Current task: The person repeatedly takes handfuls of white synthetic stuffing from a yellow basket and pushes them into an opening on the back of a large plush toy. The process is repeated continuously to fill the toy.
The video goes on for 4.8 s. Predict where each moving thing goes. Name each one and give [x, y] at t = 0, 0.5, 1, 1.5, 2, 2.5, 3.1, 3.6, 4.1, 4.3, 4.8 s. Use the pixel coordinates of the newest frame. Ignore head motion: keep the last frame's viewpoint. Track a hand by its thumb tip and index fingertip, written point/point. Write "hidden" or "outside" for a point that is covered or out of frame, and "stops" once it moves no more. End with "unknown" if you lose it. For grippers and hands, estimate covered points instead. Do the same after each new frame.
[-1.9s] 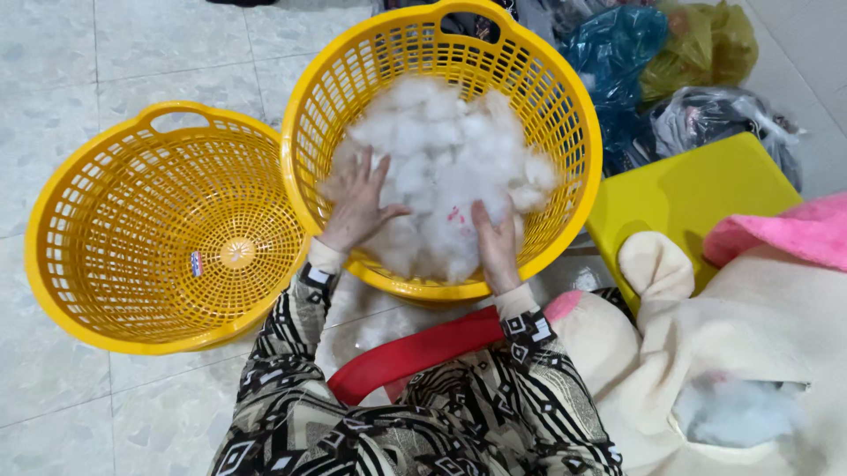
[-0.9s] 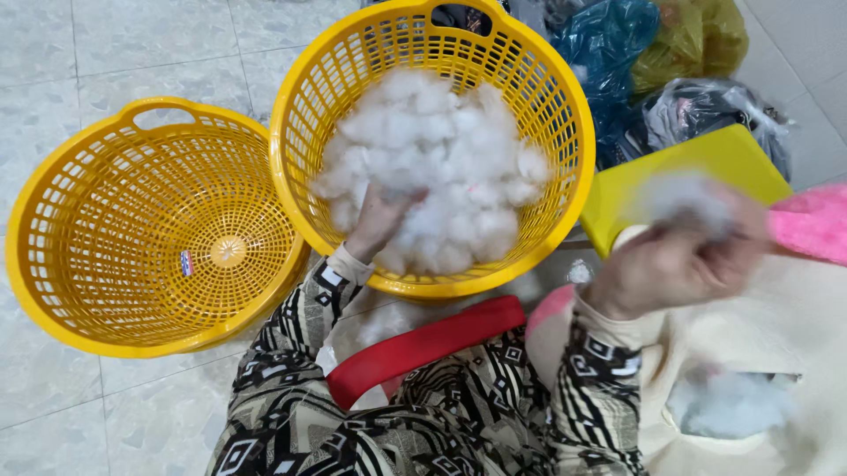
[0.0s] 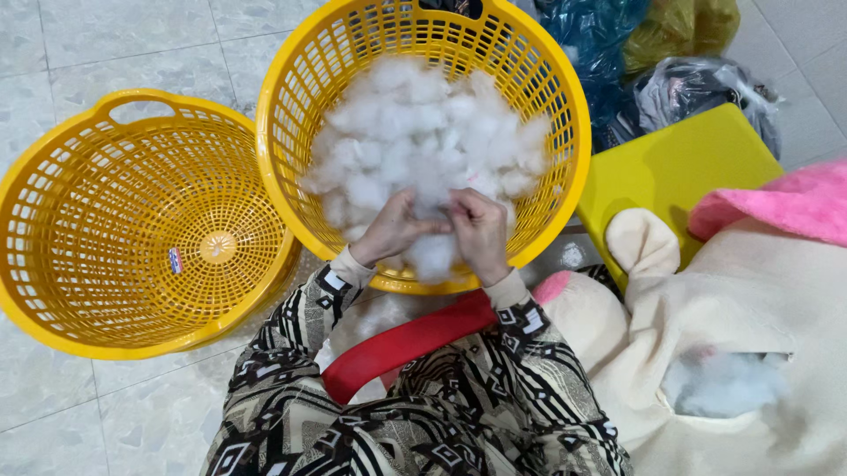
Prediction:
clump of white stuffing: [433, 205] [414, 203] [425, 193] [402, 213] [424, 217] [448, 226] [443, 232] [419, 210] [404, 206] [450, 202] [451, 210]
left hand: [444, 232]/[448, 203] [425, 213]/[423, 195] [416, 199]/[414, 152] [339, 155]/[363, 152] [403, 178]/[426, 165] [350, 161]/[350, 108] [434, 236]/[437, 226] [420, 220]/[411, 193] [343, 179]/[358, 168] [268, 184]/[259, 151] [370, 171]/[370, 106]
right hand: [454, 209]/[447, 197] [569, 155]/[576, 140] [413, 225]/[439, 166] [437, 227]/[429, 217] [429, 229]/[419, 215] [454, 212]/[451, 201] [470, 207]/[470, 203] [474, 150]/[489, 99] [445, 227]/[434, 207] [452, 213]/[447, 199] [449, 215]/[448, 202]

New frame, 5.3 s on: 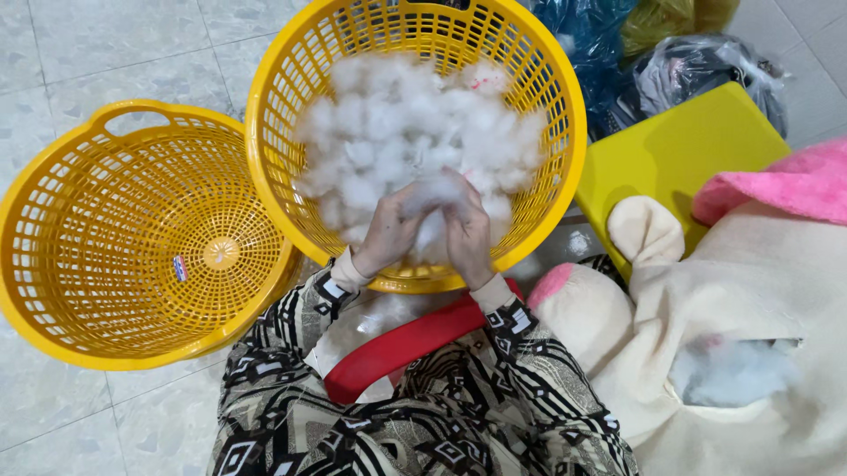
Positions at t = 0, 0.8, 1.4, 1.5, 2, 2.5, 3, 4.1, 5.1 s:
clump of white stuffing: [433, 201] [417, 197] [396, 193] [439, 200] [427, 200] [422, 200] [456, 192] hidden hidden
left hand: [438, 204]/[449, 186] [424, 228]/[406, 188] [348, 184]/[374, 149] [296, 199]/[289, 146] [417, 218]/[404, 152] [390, 203]/[406, 183] [448, 185]/[452, 159] [366, 219]/[375, 164] [685, 384]/[764, 367]
right hand: [445, 203]/[441, 189] [457, 191]/[454, 159] [434, 225]/[428, 210] [444, 215]/[442, 200] [442, 220]/[444, 193] [440, 213]/[455, 169] [450, 210]/[471, 184] [472, 235]/[472, 173] [772, 409]/[840, 412]

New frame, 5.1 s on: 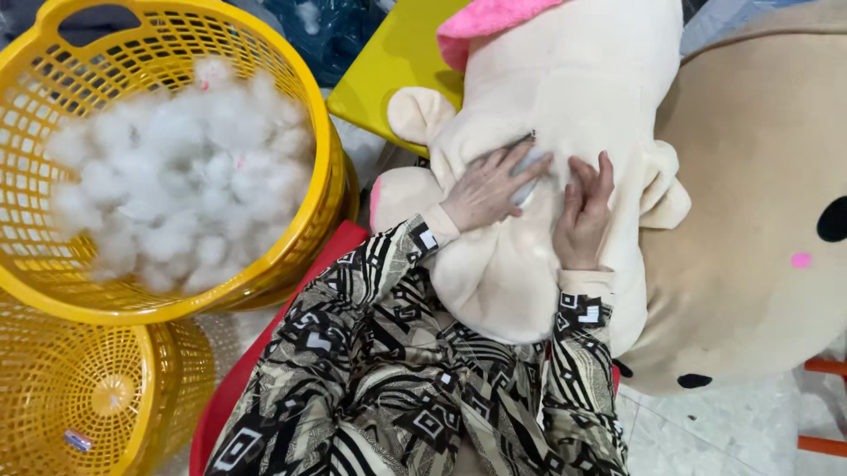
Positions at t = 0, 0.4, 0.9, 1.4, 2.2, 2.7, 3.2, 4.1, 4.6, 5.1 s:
large wad of white stuffing: [527, 178] [519, 181] [555, 162] [580, 173] [686, 110] [255, 179] [175, 213] [172, 218] [212, 217] [241, 189]
left hand: [518, 211]/[543, 158] [498, 197]/[520, 183] [553, 194]/[574, 172] [535, 224]/[528, 170] [483, 236]/[479, 122] [148, 182]/[246, 116] [170, 206]/[148, 184] [182, 225]/[152, 210] [185, 206]/[215, 206] [16, 235]/outside
right hand: [573, 183]/[604, 151] [590, 206]/[597, 159] [525, 208]/[583, 130] [595, 180]/[594, 169] [689, 133]/[711, 110] [283, 182]/[268, 159] [205, 210]/[182, 155] [231, 233]/[214, 166] [227, 228]/[215, 204] [250, 206]/[246, 182]

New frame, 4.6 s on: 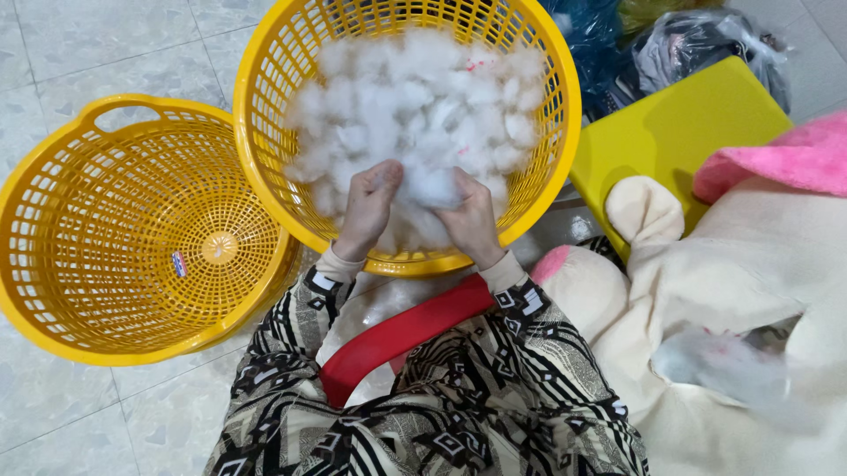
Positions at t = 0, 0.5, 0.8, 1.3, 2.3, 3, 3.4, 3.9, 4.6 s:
large wad of white stuffing: [417, 185] [448, 172] [435, 174] [416, 179] [412, 180] [425, 183] [430, 188] [473, 176] [431, 192]
left hand: [400, 161]/[416, 171] [297, 125]/[293, 95] [387, 180]/[387, 143] [422, 204]/[425, 183] [417, 202]/[416, 176] [412, 196]/[401, 152] [400, 180]/[416, 166] [395, 184]/[361, 132] [418, 216]/[427, 204]
right hand: [422, 201]/[427, 175] [443, 188]/[452, 165] [432, 192]/[461, 157] [438, 196]/[455, 149] [441, 196]/[444, 183] [430, 207]/[458, 149] [434, 207]/[434, 187] [472, 182]/[481, 159] [468, 184]/[476, 182]

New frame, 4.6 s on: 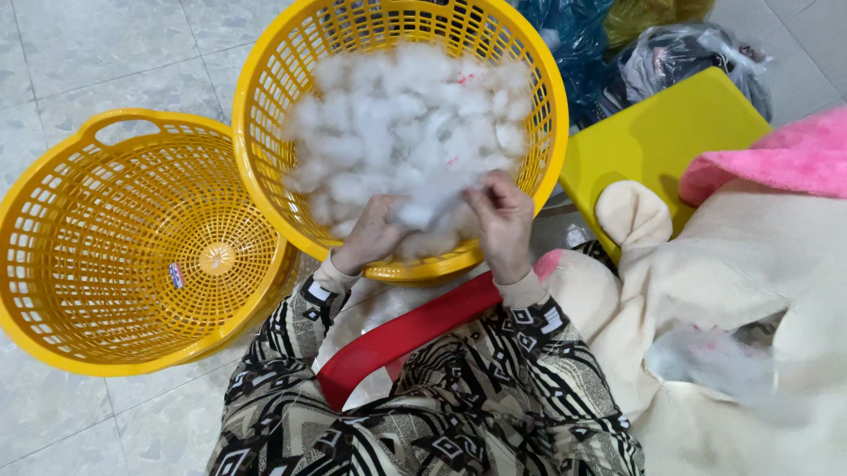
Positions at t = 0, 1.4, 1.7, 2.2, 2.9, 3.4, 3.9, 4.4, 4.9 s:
large wad of white stuffing: [430, 198] [443, 182] [424, 180] [413, 212] [394, 184] [422, 212] [455, 193] [419, 201] [369, 180]
left hand: [416, 222]/[425, 210] [315, 165]/[316, 138] [414, 217]/[407, 173] [419, 229]/[431, 213] [395, 194]/[386, 166] [407, 195]/[421, 185] [372, 240]/[363, 177] [417, 211]/[420, 187] [383, 182]/[379, 167]
right hand: [466, 191]/[474, 190] [438, 210]/[454, 170] [422, 220]/[456, 164] [428, 212]/[426, 203] [470, 193]/[481, 158] [428, 221]/[422, 206] [445, 205]/[459, 173] [429, 225]/[442, 182] [551, 195]/[567, 191]

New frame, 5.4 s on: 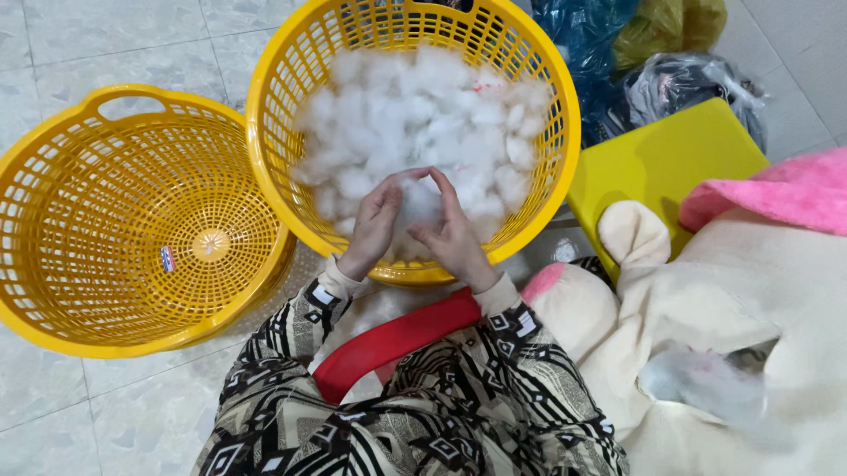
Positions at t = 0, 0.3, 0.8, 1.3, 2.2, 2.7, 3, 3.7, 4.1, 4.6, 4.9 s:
large wad of white stuffing: [417, 205] [425, 210] [463, 190] [439, 196] [394, 195] [423, 217] [323, 169] hidden hidden hidden hidden
left hand: [399, 184]/[421, 170] [419, 202]/[429, 195] [317, 143]/[319, 114] [437, 216]/[440, 192] [394, 208]/[389, 185] [400, 207]/[413, 196] [336, 197]/[324, 166] [406, 203]/[411, 167] [560, 276]/[606, 251] [657, 365]/[690, 359] [649, 332]/[686, 335]
right hand: [414, 226]/[432, 173] [426, 217]/[421, 201] [465, 199]/[468, 184] [448, 213]/[455, 186] [474, 199]/[485, 163] [459, 212]/[455, 209] [543, 197]/[544, 194] [499, 245]/[486, 206] outside outside [783, 455]/[833, 452]

